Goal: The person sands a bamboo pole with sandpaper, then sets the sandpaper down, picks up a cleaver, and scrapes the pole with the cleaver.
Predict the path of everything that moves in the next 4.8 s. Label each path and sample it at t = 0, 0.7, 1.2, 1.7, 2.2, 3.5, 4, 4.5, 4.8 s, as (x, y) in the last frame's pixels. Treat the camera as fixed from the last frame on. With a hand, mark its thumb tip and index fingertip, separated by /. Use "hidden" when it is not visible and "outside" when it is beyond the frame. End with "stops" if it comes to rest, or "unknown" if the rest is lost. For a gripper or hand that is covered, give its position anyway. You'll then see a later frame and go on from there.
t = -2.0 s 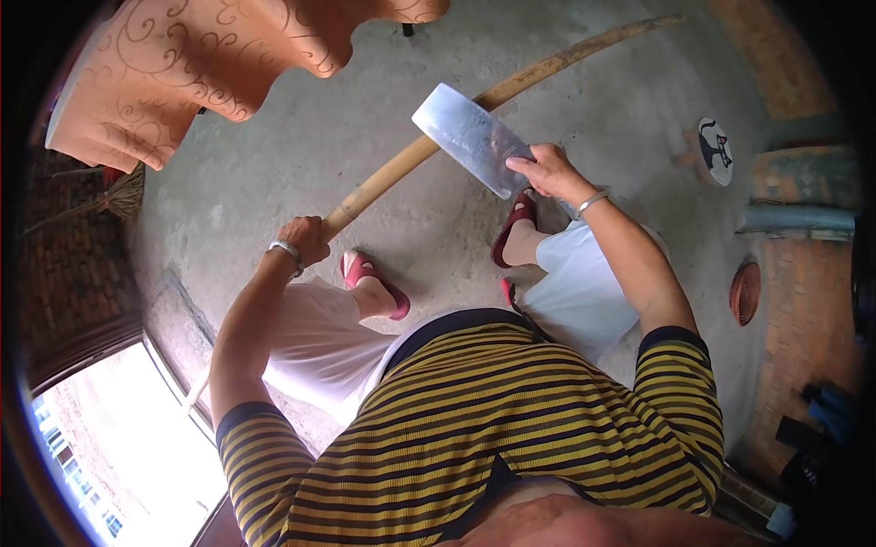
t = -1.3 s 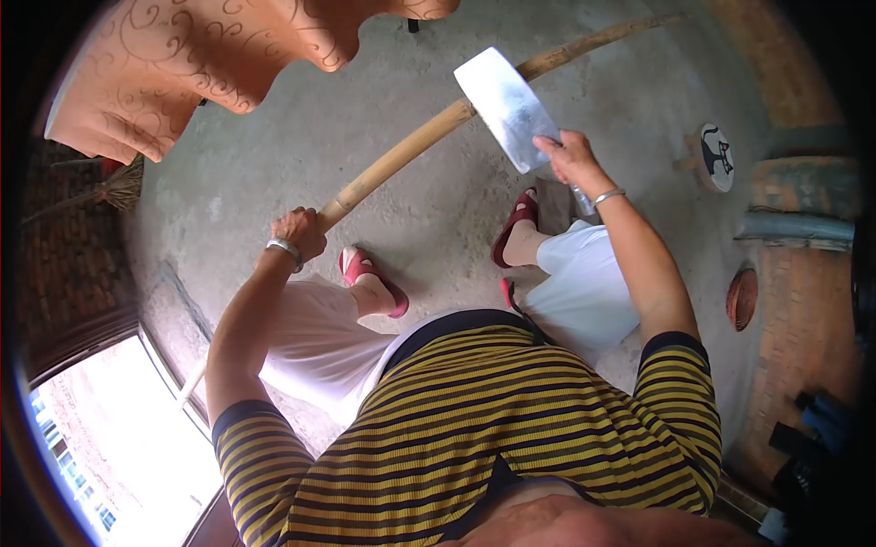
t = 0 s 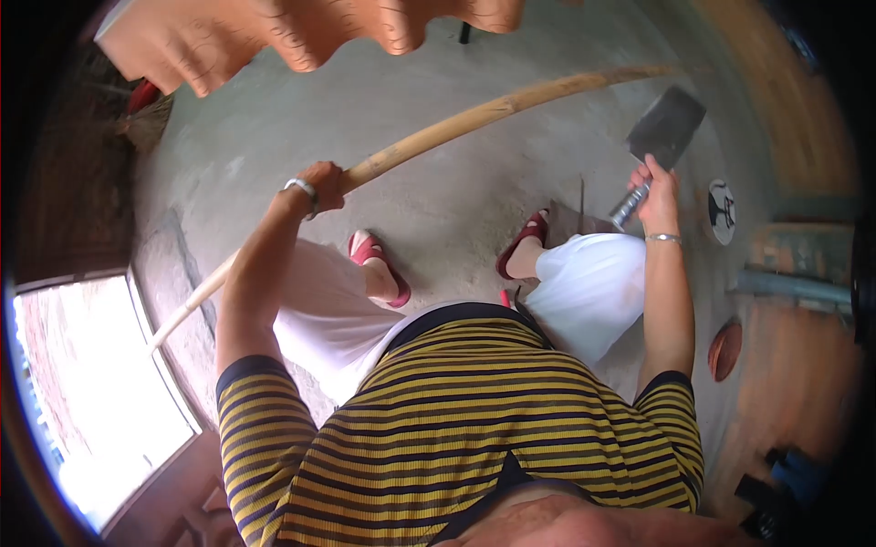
long bamboo pole: (400, 152) (372, 175) (391, 157) (406, 151) (421, 150) (429, 149) stops
steel cleaver: (661, 139) (622, 127) (654, 118) (614, 96) (547, 121) (575, 122) (560, 130) (541, 138) (584, 120)
left hand: (336, 199)/(338, 187) (325, 213)/(328, 202) (318, 208)/(321, 195) (329, 204)/(328, 193) (349, 192)/(347, 187) (351, 195)/(351, 182) stops
right hand: (647, 154)/(651, 165) (622, 117)/(626, 139) (640, 123)/(642, 130) (614, 127)/(615, 130) (570, 156)/(579, 165) (584, 162)/(586, 163) (576, 169)/(581, 170) (565, 177)/(575, 179) (588, 161)/(594, 164)

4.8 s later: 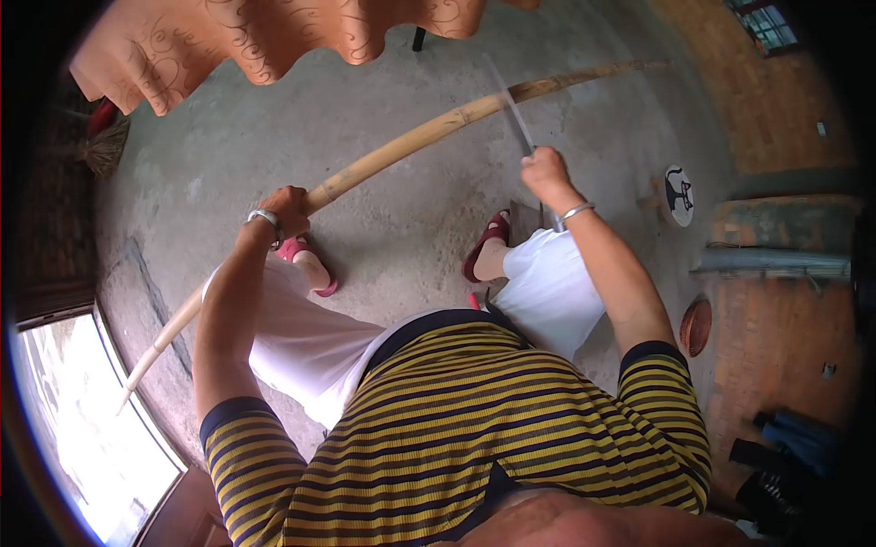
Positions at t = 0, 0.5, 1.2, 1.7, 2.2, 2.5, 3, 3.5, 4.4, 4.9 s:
long bamboo pole: (372, 163) (366, 166) (353, 177) (343, 183) (336, 184) (338, 166) (346, 165) (365, 154) stops
steel cleaver: (517, 123) (472, 147) (527, 123) (514, 129) (501, 126) (515, 109) (385, 165) (418, 149) (434, 135) (412, 146)
left hand: (299, 222)/(304, 207) (298, 224)/(299, 212) (293, 226)/(294, 213) (294, 227)/(294, 216) (297, 222)/(292, 212) (292, 212)/(292, 200) (320, 192)/(322, 183) (324, 193)/(322, 184) (324, 192)/(325, 187) (325, 193)/(326, 191)
right hand: (524, 163)/(530, 165) (499, 182)/(511, 184) (538, 151)/(540, 156) (525, 154)/(526, 158) (514, 160)/(512, 165) (515, 147)/(516, 153) (418, 208)/(427, 210) (438, 187)/(448, 195) (444, 162)/(451, 174) (423, 170)/(437, 185)

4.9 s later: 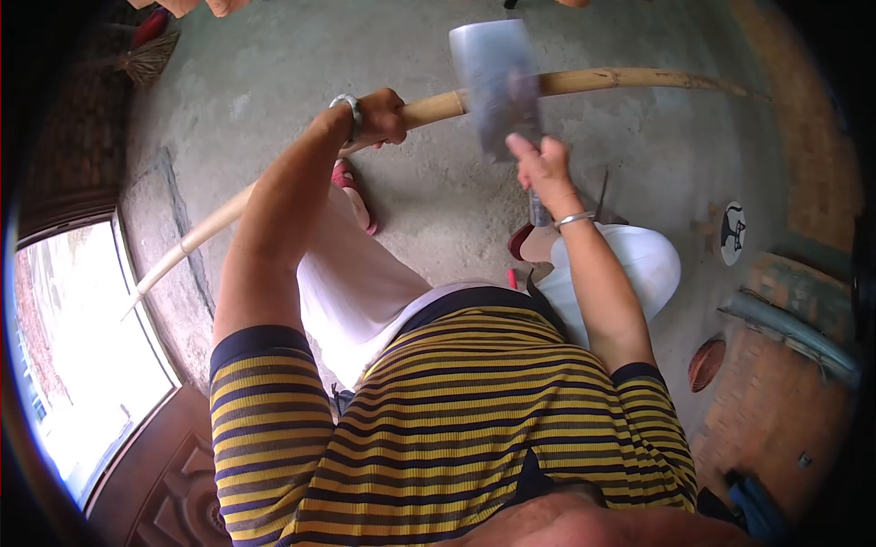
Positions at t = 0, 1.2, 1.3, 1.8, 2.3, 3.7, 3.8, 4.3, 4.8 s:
long bamboo pole: (443, 105) (400, 129) (427, 121) (428, 122) (431, 120) (426, 117) (482, 100) (453, 108) (431, 124)
steel cleaver: (504, 109) (455, 134) (498, 112) (487, 120) (527, 112) (485, 125) (469, 143) (671, 105) (654, 110)
left hand: (394, 136)/(395, 133) (375, 153)/(380, 137) (373, 155)/(378, 139) (373, 154)/(377, 143) (379, 152)/(381, 139) (390, 146)/(383, 145) (393, 145)/(384, 142) (366, 157)/(363, 141) (351, 162)/(351, 152)
right hand: (511, 139)/(520, 158) (482, 158)/(502, 164) (504, 143)/(511, 157) (505, 146)/(514, 159) (523, 141)/(532, 160) (500, 163)/(510, 168) (492, 176)/(505, 175) (670, 135)/(671, 138) (649, 129)/(647, 141)

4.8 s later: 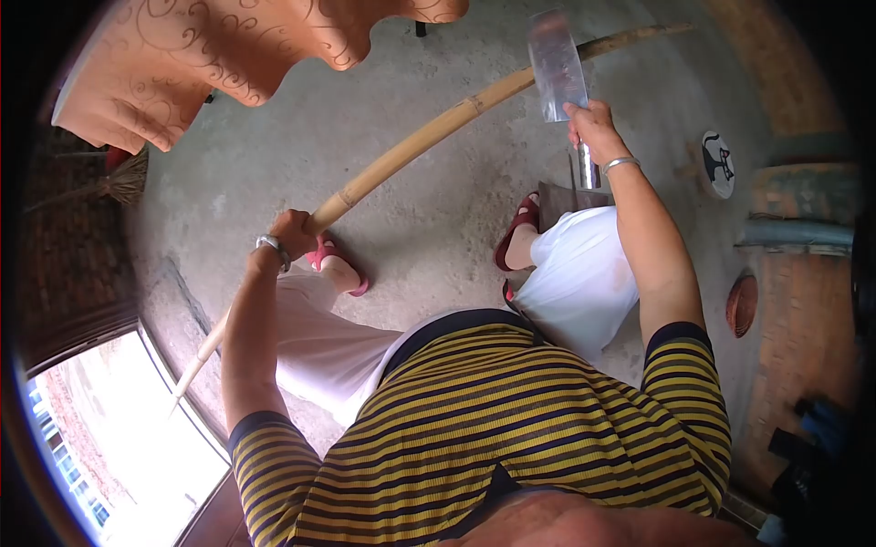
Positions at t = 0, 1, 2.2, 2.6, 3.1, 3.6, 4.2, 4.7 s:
long bamboo pole: (367, 182) (350, 195) (330, 213) (317, 224) (340, 226) (393, 184) (300, 186) (329, 178)
steel cleaver: (561, 82) (518, 97) (496, 72) (497, 68) (548, 63) (552, 83) (575, 91) (474, 120)
left hand: (310, 240)/(308, 230) (298, 257)/(296, 249) (297, 251)/(301, 238) (292, 263)/(294, 248) (261, 325)/(250, 320) (266, 308)/(257, 299) (266, 240)/(255, 234) (313, 211)/(300, 201)
right hand: (563, 103)/(567, 116) (521, 126)/(527, 134) (504, 80)/(507, 93) (505, 75)/(508, 91) (549, 69)/(554, 78) (555, 86)/(555, 92) (573, 87)/(562, 100) (475, 90)/(475, 95)

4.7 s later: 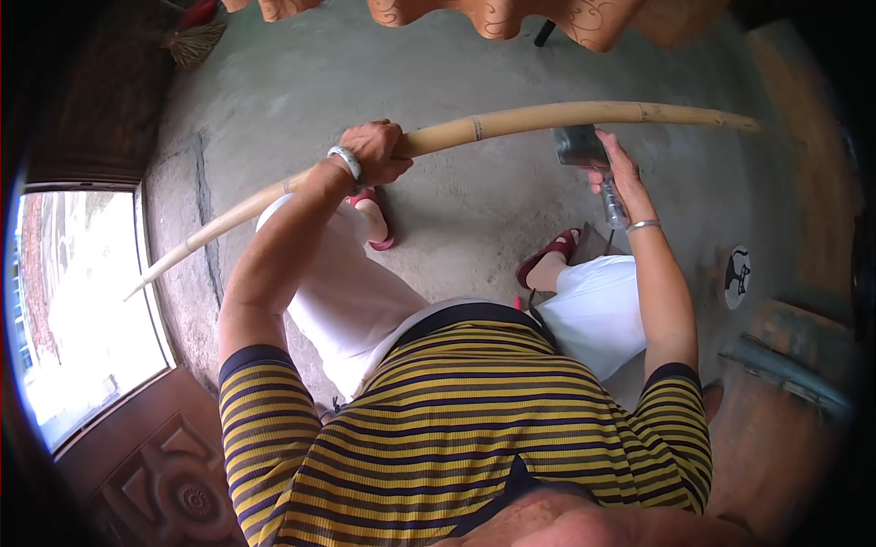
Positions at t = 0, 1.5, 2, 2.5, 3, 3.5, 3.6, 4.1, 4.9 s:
long bamboo pole: (435, 138) (475, 146) (431, 151) (425, 152) (423, 154) (426, 151) (429, 150) stops
steel cleaver: (587, 156) (638, 147) (646, 181) (601, 167) (514, 172) (543, 161) (520, 174) (552, 164) (501, 182)
left hand: (404, 162)/(394, 145) (408, 179)/(401, 165) (379, 181)/(376, 168) (376, 183)/(375, 167) (377, 183)/(376, 169) (378, 180)/(379, 166) (380, 175)/(381, 163) (379, 176)/(381, 164) (392, 164)/(395, 154)
right hand: (607, 135)/(594, 134) (648, 126)/(641, 128) (651, 182)/(664, 175) (607, 198)/(630, 169) (522, 210)/(535, 208) (543, 193)/(551, 199) (526, 208)/(538, 211) (550, 195)/(559, 203) (517, 218)/(535, 222)

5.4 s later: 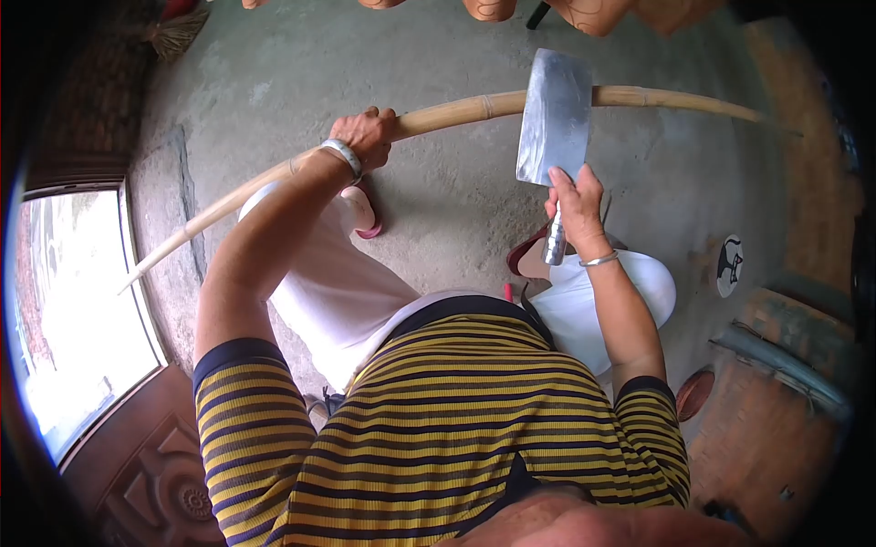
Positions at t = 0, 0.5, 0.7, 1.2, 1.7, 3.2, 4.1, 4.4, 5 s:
steel cleaver: (554, 135) (494, 164) (540, 140) (521, 155) (507, 159) (529, 148) (512, 156) (526, 149) (540, 143)
left hand: (382, 138)/(388, 123) (378, 139)/(388, 119) (377, 141)/(387, 121) (378, 146)/(387, 125) (381, 155)/(384, 139) (380, 150)/(381, 137) (382, 152)/(384, 137) (382, 150)/(386, 135) (394, 158)/(391, 139)
right hand: (551, 168)/(561, 180) (516, 199)/(532, 202) (538, 179)/(548, 186) (535, 193)/(543, 198) (524, 195)/(535, 200) (533, 181)/(542, 189) (522, 191)/(535, 196) (533, 182)/(544, 191) (541, 178)/(548, 186)

